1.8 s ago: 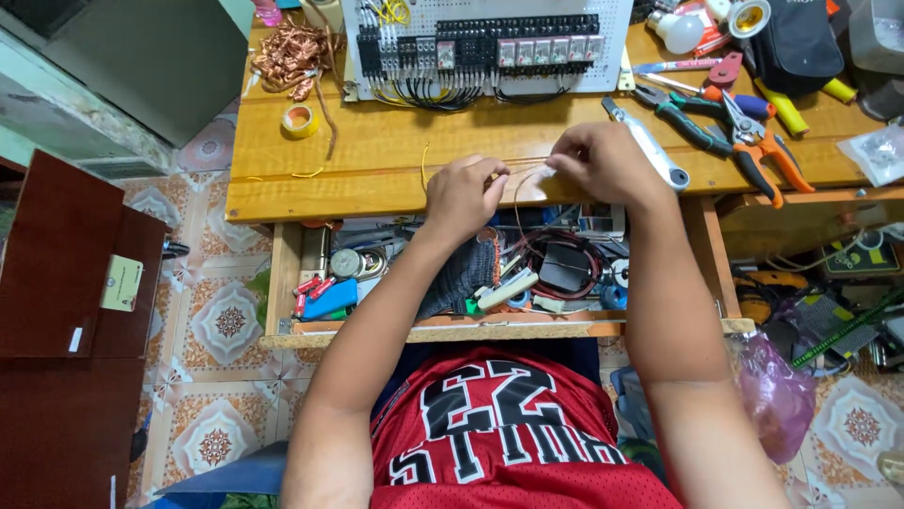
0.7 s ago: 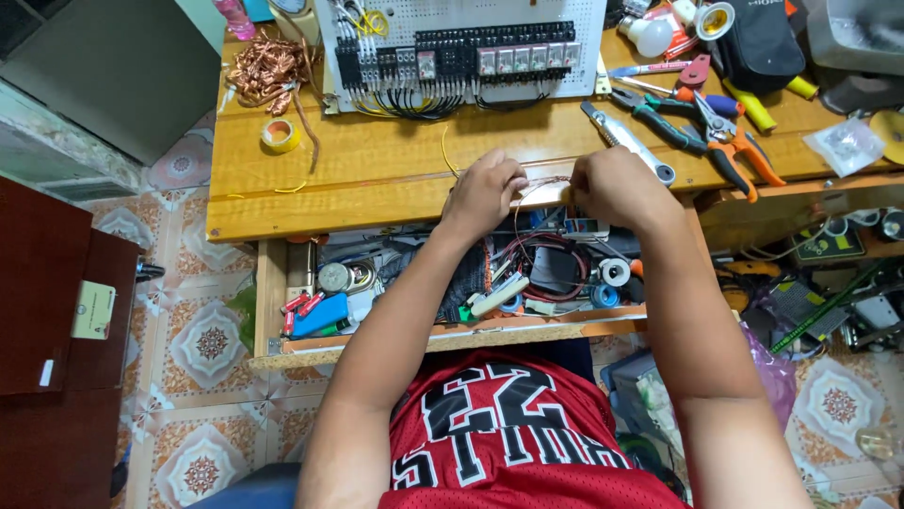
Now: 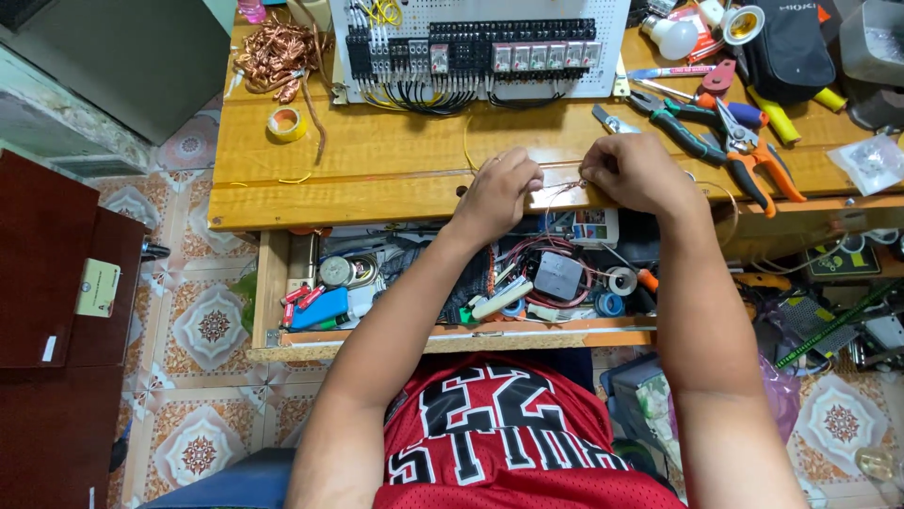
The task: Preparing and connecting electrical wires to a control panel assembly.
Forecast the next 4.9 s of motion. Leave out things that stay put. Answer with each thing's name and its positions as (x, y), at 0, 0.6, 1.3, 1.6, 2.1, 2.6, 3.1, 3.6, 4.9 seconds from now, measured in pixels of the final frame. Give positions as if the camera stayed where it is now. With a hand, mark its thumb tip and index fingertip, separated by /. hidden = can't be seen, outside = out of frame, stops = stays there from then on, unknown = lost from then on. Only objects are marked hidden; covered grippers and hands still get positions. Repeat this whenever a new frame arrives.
short yellow insulation strip: hidden hidden hidden hidden hidden hidden hidden (240, 111) (273, 157)
left hand: (544, 181)/(537, 182) (551, 174)/(550, 169) (549, 169)/(560, 176) (561, 177)/(560, 176) (564, 185)/(560, 182) (562, 168)/(557, 169) (480, 143)/(487, 132) (215, 85)/(207, 87) (517, 190)/(516, 182)

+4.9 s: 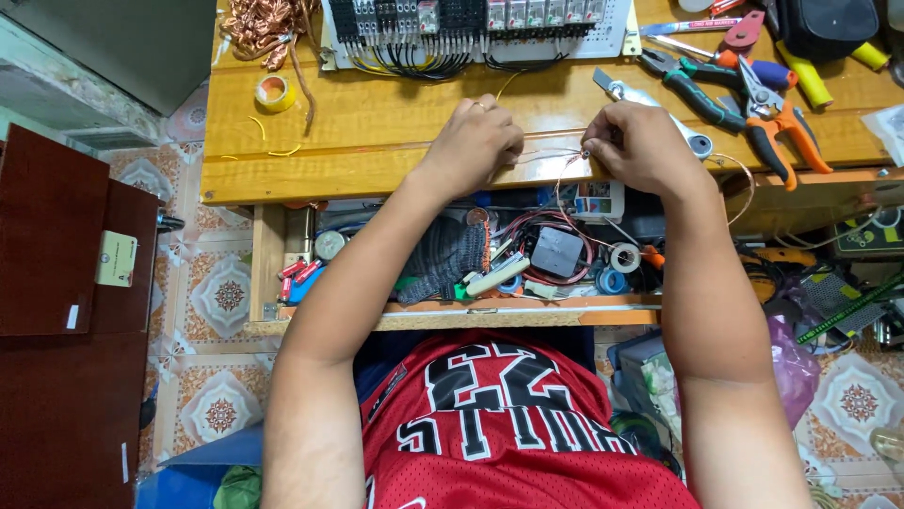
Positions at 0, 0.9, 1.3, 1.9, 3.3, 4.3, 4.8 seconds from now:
partly stripped yellow copper wire: (571, 154) (569, 153) (570, 151) (572, 157) (572, 153) (536, 141) (582, 151)
left hand: (514, 161)/(512, 152) (513, 128)/(512, 124) (508, 119)/(507, 119) (510, 144)/(502, 144) (505, 128)/(503, 129) (500, 132)/(495, 136) (497, 129)/(498, 136)
right hand: (592, 148)/(595, 140) (590, 146)/(590, 139) (593, 147)/(592, 140) (591, 173)/(597, 169) (597, 148)/(600, 141) (545, 165)/(541, 128) (502, 140)/(511, 142)

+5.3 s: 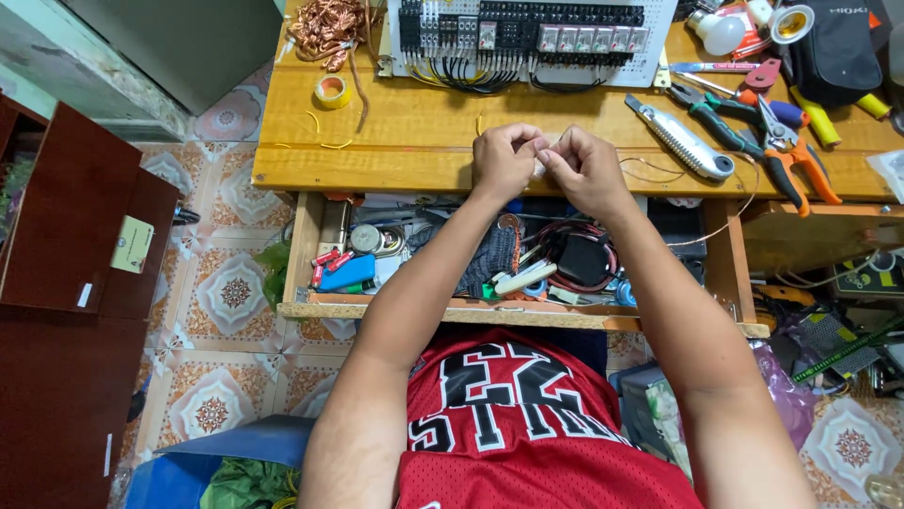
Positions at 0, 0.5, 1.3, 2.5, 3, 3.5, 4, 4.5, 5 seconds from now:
short yellow insulation strip: hidden hidden hidden hidden hidden hidden (347, 213) (319, 126) (326, 130)
left hand: (538, 139)/(542, 146) (541, 136)/(542, 129) (542, 157)/(545, 149) (541, 162)/(538, 143) (546, 163)/(550, 152) (525, 179)/(531, 166) (322, 201)/(327, 191) (316, 110)/(304, 98) (509, 161)/(511, 148)

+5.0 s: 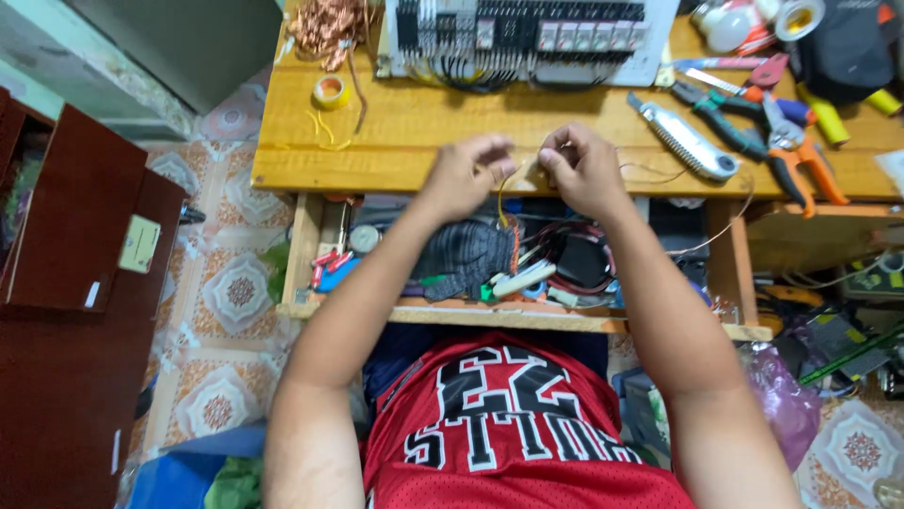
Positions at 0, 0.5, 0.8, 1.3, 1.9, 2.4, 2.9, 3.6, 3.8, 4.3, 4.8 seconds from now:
partly stripped yellow copper wire: (627, 167) (610, 169) (602, 170) (602, 171) (604, 174) (608, 170) stops
left hand: (508, 161)/(510, 147) (495, 182)/(499, 178) (499, 171)/(503, 166) (512, 183)/(515, 174) (519, 197)/(531, 174) (451, 207)/(453, 181) (310, 124)/(310, 110) (510, 163)/(511, 150) (508, 171)/(510, 160) (508, 172)/(511, 163) (503, 178)/(511, 173)
right hand: (545, 151)/(548, 151) (515, 179)/(523, 172) (509, 183)/(517, 178) (517, 184)/(523, 181) (519, 187)/(527, 182) (519, 166)/(524, 163) stops

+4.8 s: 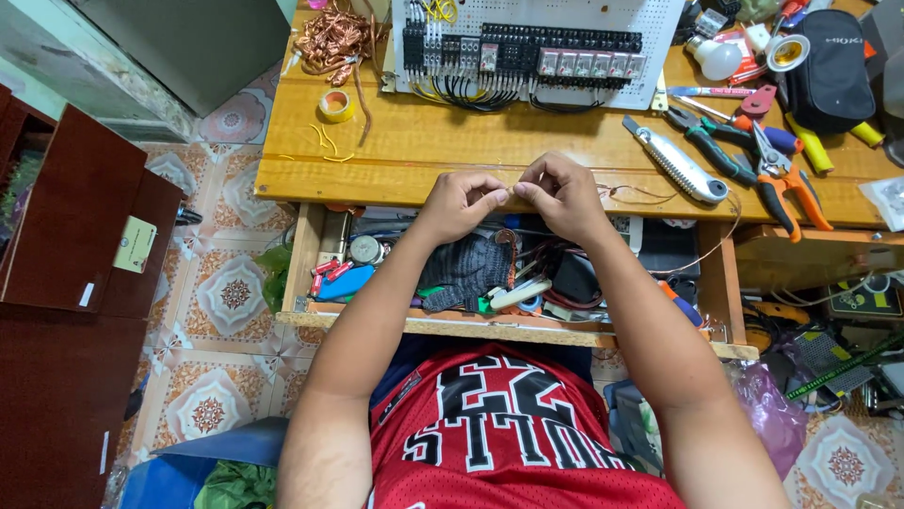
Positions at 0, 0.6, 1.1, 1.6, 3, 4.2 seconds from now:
left hand: (502, 194)/(510, 188) (490, 193)/(490, 186) (512, 194)/(508, 187) (507, 206)/(509, 192) (506, 191)/(510, 172) (428, 155)/(428, 142)
right hand: (516, 188)/(522, 184) (502, 191)/(504, 189) (510, 196)/(512, 194) (507, 202)/(511, 200) (513, 187)/(515, 185) (510, 180)/(512, 178)

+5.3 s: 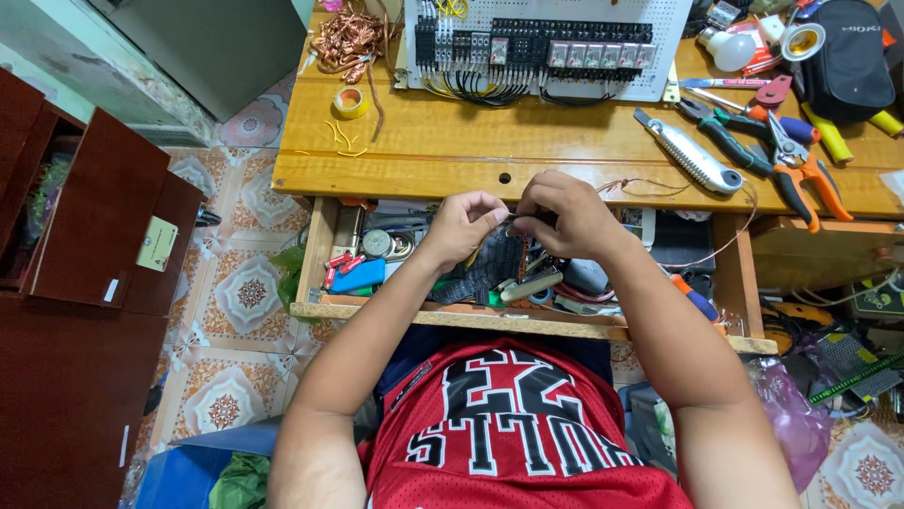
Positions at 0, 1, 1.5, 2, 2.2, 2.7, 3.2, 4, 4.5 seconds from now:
left hand: (507, 212)/(509, 206) (506, 207)/(504, 200) (515, 207)/(511, 197) (520, 208)/(509, 196) (520, 212)/(506, 195) (513, 212)/(507, 195) (501, 214)/(495, 202) (357, 139)/(347, 134) (414, 143)/(408, 134)
right hand: (515, 218)/(527, 217) (512, 208)/(517, 206) (518, 204)/(520, 195) (519, 206)/(522, 201) (517, 210)/(520, 204) (512, 212)/(513, 206) (506, 202)/(510, 200) (509, 190)/(506, 182) (508, 191)/(507, 181)

